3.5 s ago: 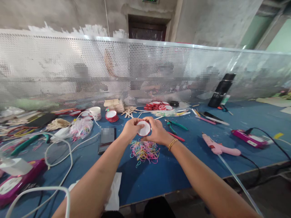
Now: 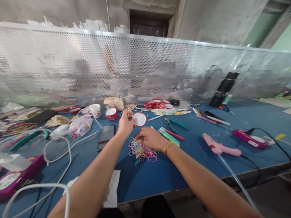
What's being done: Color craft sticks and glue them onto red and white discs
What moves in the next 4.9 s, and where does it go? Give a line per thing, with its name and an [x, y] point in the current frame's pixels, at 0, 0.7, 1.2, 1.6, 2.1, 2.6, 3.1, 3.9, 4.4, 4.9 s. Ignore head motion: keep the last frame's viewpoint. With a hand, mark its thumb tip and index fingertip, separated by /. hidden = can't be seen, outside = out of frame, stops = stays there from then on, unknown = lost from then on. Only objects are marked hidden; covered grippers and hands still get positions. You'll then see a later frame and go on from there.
red and white disc: [140, 119] [138, 119] [139, 119] [141, 120] [141, 119] [140, 119] [137, 119] [142, 121] [146, 126] [146, 127]
small rubber band: hidden [138, 136] [141, 130] [142, 126] [145, 124] [143, 123] [140, 125] [147, 120] hidden hidden
left hand: [137, 119]/[133, 115] [137, 122]/[139, 119] [139, 120]/[141, 120] [143, 120]/[143, 122] [144, 123]/[143, 124] [143, 123]/[142, 126] [138, 122]/[137, 128] [139, 121]/[137, 114] [144, 124]/[145, 119] [144, 125]/[142, 118]
right hand: [139, 141]/[135, 141] [137, 138]/[140, 138] [140, 132]/[142, 131] [143, 127]/[145, 129] [145, 124]/[146, 127] [144, 126]/[145, 123] [144, 127]/[144, 130] [145, 131]/[147, 110] [141, 137]/[144, 118] [142, 139]/[145, 121]

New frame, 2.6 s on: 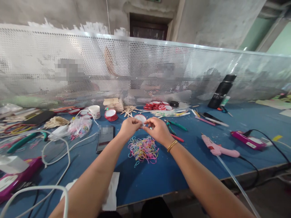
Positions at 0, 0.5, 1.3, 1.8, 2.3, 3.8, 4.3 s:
red and white disc: [140, 121] [137, 120] [142, 122] [145, 127] [145, 129] [142, 122] [143, 121]
left hand: [143, 124]/[141, 127] [137, 124]/[136, 129] [139, 122]/[136, 115] [144, 125]/[144, 120] [144, 126]/[142, 119] [142, 119]/[141, 114] [142, 120]/[139, 115]
right hand: [143, 127]/[145, 125] [144, 129]/[143, 132] [145, 132]/[147, 111] [141, 139]/[143, 119] [142, 140]/[144, 122] [141, 128]/[143, 121] [142, 127]/[144, 121]

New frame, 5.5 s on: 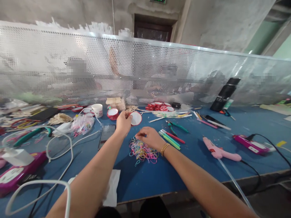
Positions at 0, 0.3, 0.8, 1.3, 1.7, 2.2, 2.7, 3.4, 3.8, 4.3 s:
red and white disc: [135, 119] [137, 119] [136, 121] [134, 120] [136, 122] [143, 128] [139, 125] [140, 123] [145, 122] [145, 126]
small rubber band: hidden hidden [137, 136] [137, 135] [137, 132] [144, 123] [143, 122] [143, 127] hidden hidden
left hand: [133, 116]/[132, 114] [134, 117]/[131, 111] [133, 119]/[134, 113] [133, 120]/[134, 116] [134, 121]/[138, 117] [145, 124]/[146, 122] [138, 121]/[139, 123] [137, 121]/[135, 116] [142, 120]/[143, 121] [141, 124]/[141, 125]
right hand: [136, 137]/[136, 138] [132, 142]/[132, 140] [137, 137]/[137, 137] [139, 136]/[137, 135] [138, 133]/[139, 133] [145, 124]/[145, 125] [149, 121]/[147, 126] [140, 133]/[145, 113] [143, 128]/[147, 115] [141, 134]/[144, 118]

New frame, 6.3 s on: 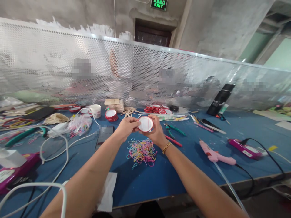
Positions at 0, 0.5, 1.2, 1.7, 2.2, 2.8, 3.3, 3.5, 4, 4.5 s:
red and white disc: [145, 124] [145, 124] [145, 124] [145, 123] [142, 126] [142, 126] [139, 130] [141, 129] [142, 126] [141, 131]
left hand: [141, 123]/[140, 123] [140, 123]/[139, 123] [142, 123]/[140, 123] [141, 123]/[139, 123] [138, 124]/[137, 124] [140, 121]/[138, 122] [141, 125]/[140, 124] [141, 123]/[141, 124] [144, 131]/[142, 127] [140, 124]/[138, 128]
right hand: [139, 132]/[149, 116] [138, 133]/[148, 116] [138, 133]/[149, 116] [138, 132]/[147, 117] [149, 119]/[147, 124] [147, 123]/[142, 123] [144, 126]/[141, 129] [145, 125]/[144, 126] [146, 124]/[146, 123] [145, 126]/[142, 126]

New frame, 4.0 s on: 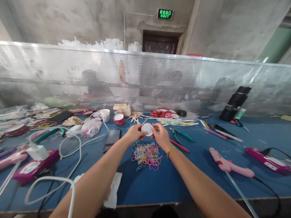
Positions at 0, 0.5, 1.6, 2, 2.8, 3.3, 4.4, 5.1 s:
left hand: [149, 134]/[147, 130] [145, 127]/[144, 131] [142, 124]/[140, 125] [143, 120]/[142, 122] [148, 123]/[149, 126] [148, 122]/[148, 126] [157, 135]/[153, 131] [147, 128]/[146, 124]
right hand: [151, 128]/[152, 126] [150, 130]/[147, 129] [151, 128]/[148, 128] [155, 125]/[153, 126] [154, 125]/[152, 126] [156, 124]/[154, 128] [158, 123]/[156, 123] [153, 127]/[152, 127]

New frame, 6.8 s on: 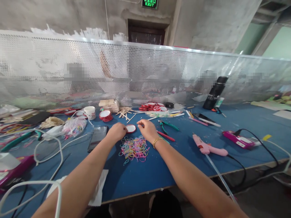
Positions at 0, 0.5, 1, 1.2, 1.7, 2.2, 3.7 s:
left hand: [126, 130]/[127, 132] [124, 130]/[127, 130] [125, 130]/[128, 127] [127, 129]/[129, 126] [132, 124]/[128, 129] [128, 125]/[129, 127] [126, 123]/[127, 122]
right hand: [139, 126]/[137, 124] [136, 130]/[132, 129] [144, 123]/[141, 122] [152, 118]/[151, 118] [152, 115]/[149, 116] [150, 124]/[141, 124] [153, 115]/[151, 114]

